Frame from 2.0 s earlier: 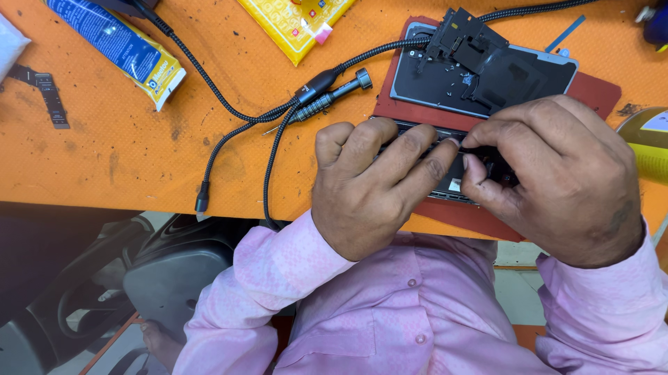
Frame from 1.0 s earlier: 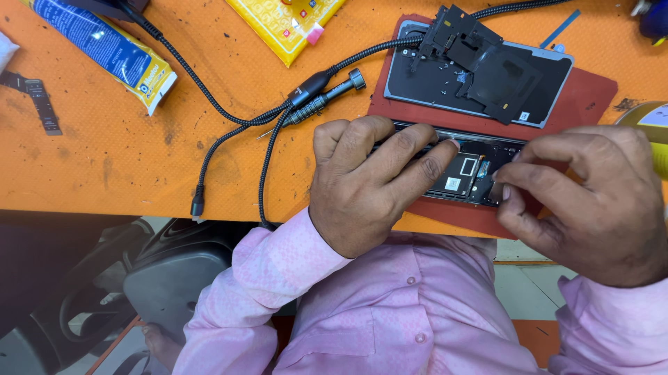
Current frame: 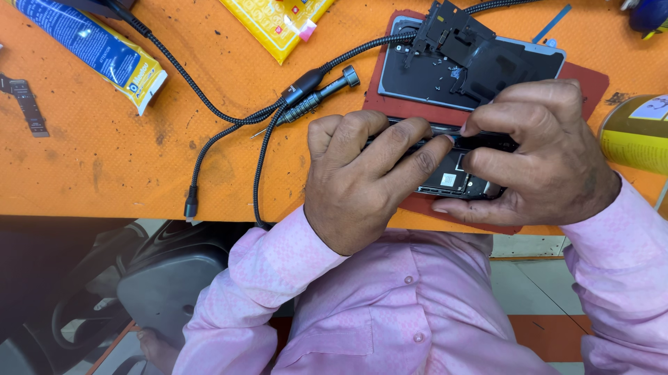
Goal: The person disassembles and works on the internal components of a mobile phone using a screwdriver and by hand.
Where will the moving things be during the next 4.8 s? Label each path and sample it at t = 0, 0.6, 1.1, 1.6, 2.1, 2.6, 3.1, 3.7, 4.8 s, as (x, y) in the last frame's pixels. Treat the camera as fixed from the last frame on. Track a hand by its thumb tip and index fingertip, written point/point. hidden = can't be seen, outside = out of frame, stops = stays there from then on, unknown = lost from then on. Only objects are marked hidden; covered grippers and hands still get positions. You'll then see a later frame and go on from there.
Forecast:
grey precision screwdriver: hidden hidden hidden hidden hidden (443, 175) (463, 165) (414, 185) (434, 237)
black plastic speaker cover: (480, 186) (480, 186) (480, 186) (480, 186) (480, 186) (480, 186) (517, 174) (509, 166) (481, 195)
left hand: (416, 174)/(438, 142) (418, 176)/(438, 142) (416, 176)/(438, 144) (415, 174)/(444, 142) (416, 173)/(449, 138) (435, 165)/(455, 129) (469, 163)/(478, 130) (456, 174)/(436, 168) (480, 213)/(462, 191)
right hand: (442, 203)/(481, 174) (438, 198)/(474, 170) (442, 206)/(471, 165) (470, 198)/(511, 127) (471, 199)/(502, 134) (477, 193)/(505, 134) (475, 192)/(511, 141) (515, 200)/(582, 151) (506, 210)/(544, 189)

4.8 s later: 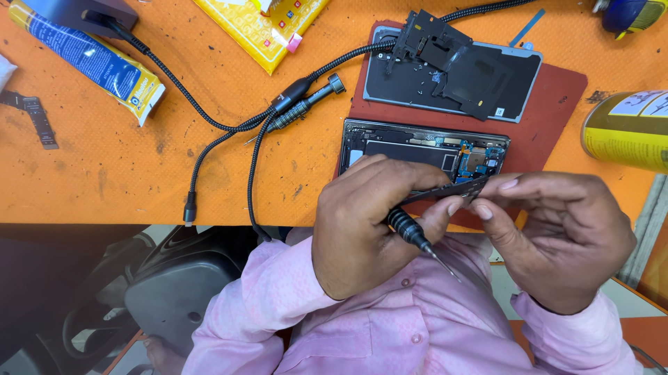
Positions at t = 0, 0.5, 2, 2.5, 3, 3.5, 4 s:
grey precision screwdriver: (413, 232) (426, 242) (439, 243) (434, 239) (434, 238) (436, 239) (435, 232)
black plastic speaker cover: (451, 190) (464, 187) (476, 192) (470, 184) (470, 183) (471, 185) (469, 180)
left hand: (457, 209)/(438, 188) (457, 203)/(445, 184) (459, 211)/(457, 189) (458, 200)/(453, 179) (458, 202)/(448, 181) (459, 205)/(455, 184) (459, 196)/(448, 177)
right hand: (488, 206)/(523, 184) (482, 190)/(496, 177) (473, 190)/(499, 189) (482, 183)/(500, 169) (482, 183)/(498, 175) stops

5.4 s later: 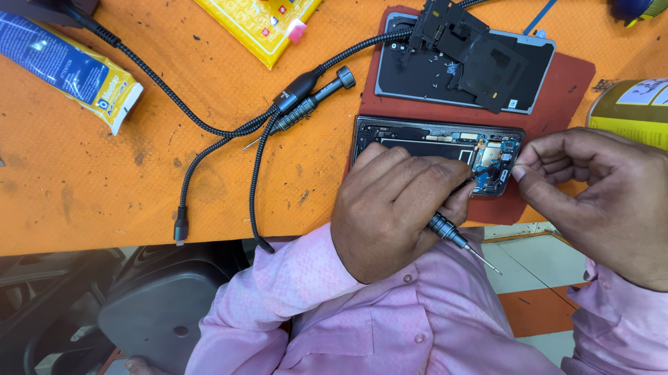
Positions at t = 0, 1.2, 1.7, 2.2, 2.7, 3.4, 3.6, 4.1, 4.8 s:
right hand: (519, 170)/(522, 157) (512, 171)/(530, 156) (510, 177)/(545, 147) (518, 168)/(548, 143) (523, 169)/(529, 142) (515, 173)/(522, 153) (515, 170)/(523, 152) (512, 168)/(528, 149) (515, 165)/(551, 134)

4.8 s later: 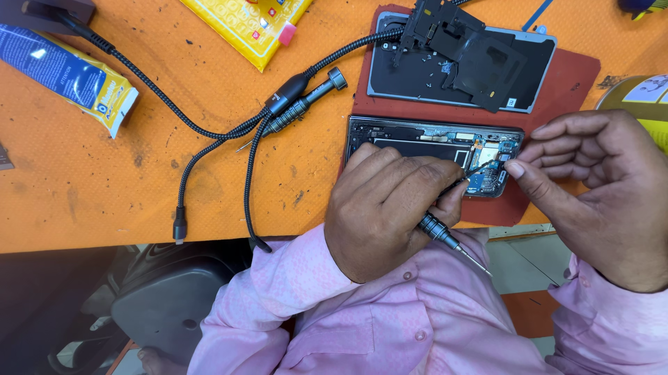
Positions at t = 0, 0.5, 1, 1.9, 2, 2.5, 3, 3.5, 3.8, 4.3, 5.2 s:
opened smartphone body: (433, 152) (433, 152) (433, 152) (433, 152) (433, 152) (433, 152) (433, 152) (440, 158) (450, 160) (469, 156) (469, 156)
grey precision screwdriver: (437, 230) (438, 230) (427, 234) (501, 103) (527, 87) (556, 74) (316, 211) (328, 220) (331, 209) (299, 178) (371, 152)
black plastic speaker cover: (480, 170) (480, 169) (461, 181) (496, 36) (523, 35) (526, 51) (496, 67) stops
left hand: (455, 187)/(452, 172) (455, 188)/(452, 172) (457, 194)/(452, 175) (505, 65)/(510, 23) (526, 63)/(546, 8) (525, 80)/outside (330, 158)/(330, 143) (343, 175)/(347, 152) (364, 196)/(341, 145) (318, 177)/(267, 155) (387, 152)/(362, 122)
right hand: (513, 166)/(550, 135) (520, 168)/(553, 136) (541, 172)/(559, 153) (562, 180)/(581, 179) (554, 181)/(572, 180) (541, 179)/(578, 166) (482, 202)/(556, 132) (483, 198)/(559, 132) (492, 200)/(562, 140) (444, 232)/(440, 214) (397, 227)/(399, 202)

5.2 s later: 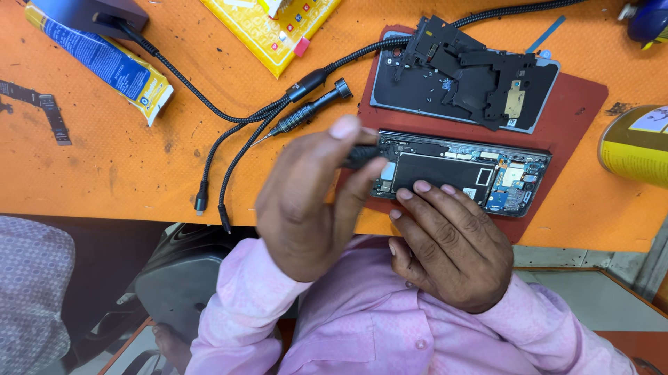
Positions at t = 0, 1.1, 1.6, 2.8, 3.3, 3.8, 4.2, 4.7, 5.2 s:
grey precision screwdriver: (362, 156) (482, 179) hidden (500, 178) (486, 175) (449, 167) (441, 154) (432, 139) (369, 127)
left hand: (383, 159)/(347, 129) (453, 214)/(536, 194) (472, 193)/(533, 168) (471, 203)/(554, 191) (457, 202)/(523, 184) (452, 198)/(523, 170) (456, 176)/(491, 126) (448, 166)/(425, 102) (400, 137)/(339, 88)
right hand: (397, 232)/(399, 208) (403, 236)/(415, 216) (407, 231)/(413, 212) (405, 234)/(417, 214) (423, 234)/(429, 205) (460, 169)/(492, 155) (448, 177)/(471, 152) (451, 165)/(466, 157) (480, 131)/(487, 124)

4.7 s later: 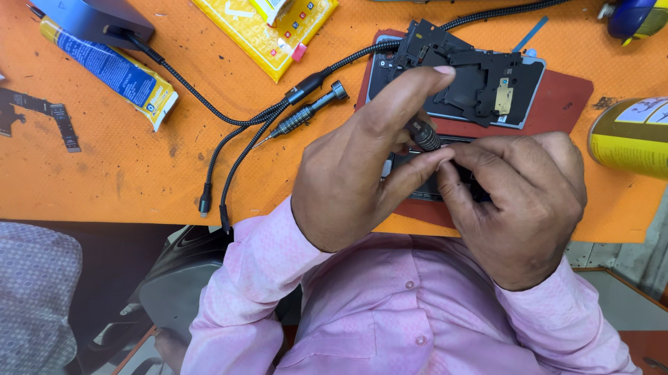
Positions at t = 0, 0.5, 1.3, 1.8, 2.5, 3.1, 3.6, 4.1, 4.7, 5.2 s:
grey precision screwdriver: (421, 131) (362, 122) (395, 138) (417, 149) (421, 153) (430, 155) hidden hidden hidden (405, 139)
left hand: (439, 158)/(411, 96) (392, 132)/(332, 85) (408, 152)/(400, 116) (410, 182)/(451, 154) (435, 156)/(468, 146) (426, 183)/(468, 164) (424, 182)/(450, 134) (418, 176)/(460, 146) (417, 170)/(445, 132) (434, 160)/(380, 96)
right hand: (443, 159)/(456, 150) (467, 125)/(473, 117) (457, 179)/(460, 160) (441, 190)/(441, 169) (438, 192)/(442, 175) (439, 193)/(439, 173) (436, 191)/(435, 172) (434, 182)/(442, 163) (452, 170)/(467, 139) (430, 169)/(438, 153)

